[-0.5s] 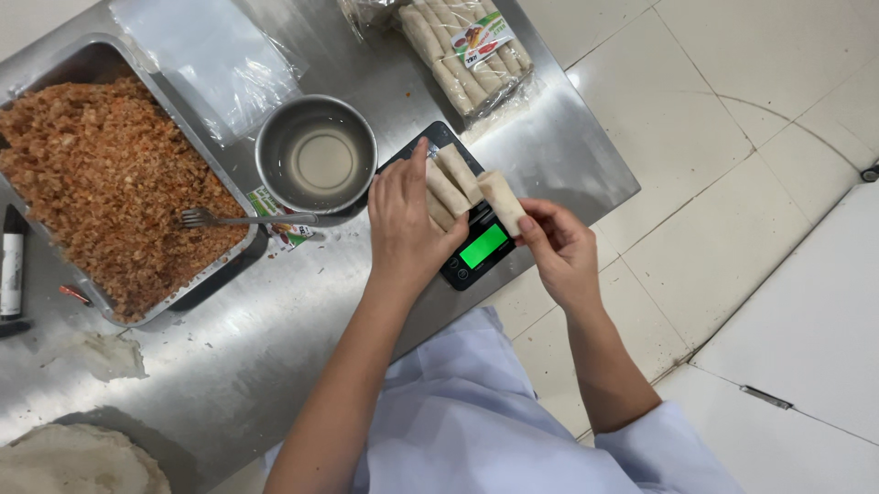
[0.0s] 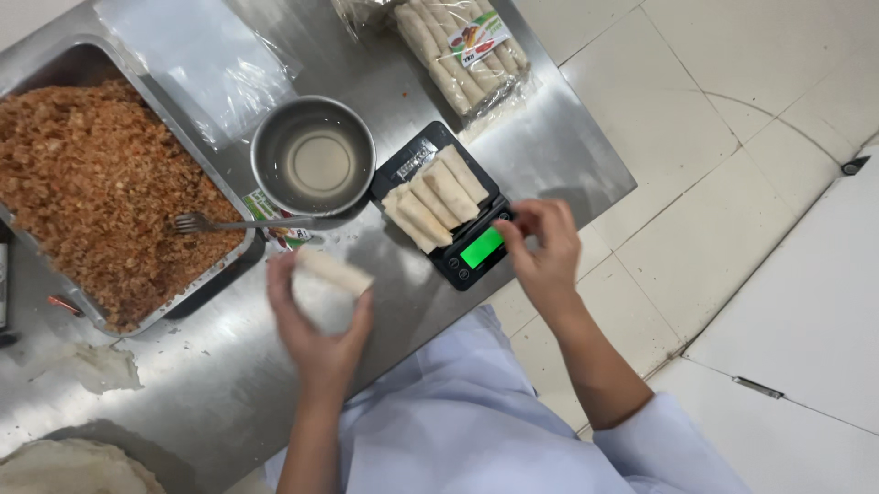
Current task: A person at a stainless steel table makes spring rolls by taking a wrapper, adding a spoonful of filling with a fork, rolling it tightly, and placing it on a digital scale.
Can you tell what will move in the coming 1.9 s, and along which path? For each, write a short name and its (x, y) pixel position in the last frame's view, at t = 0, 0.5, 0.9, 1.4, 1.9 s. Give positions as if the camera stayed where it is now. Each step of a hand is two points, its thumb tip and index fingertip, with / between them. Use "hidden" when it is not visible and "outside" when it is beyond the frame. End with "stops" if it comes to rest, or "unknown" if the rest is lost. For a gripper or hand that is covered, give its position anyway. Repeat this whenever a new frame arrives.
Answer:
pale spring roll: (334, 270) (225, 380) (232, 387) (233, 388) (248, 382)
left hand: (366, 291)/(270, 254) (267, 386)/(167, 388) (270, 391)/(172, 396) (270, 392)/(172, 396) (285, 386)/(189, 388)
right hand: (497, 218)/(510, 206) (588, 250)/(587, 251) (606, 254)/(605, 255) (600, 254)/(601, 256) (451, 206)/(464, 177)

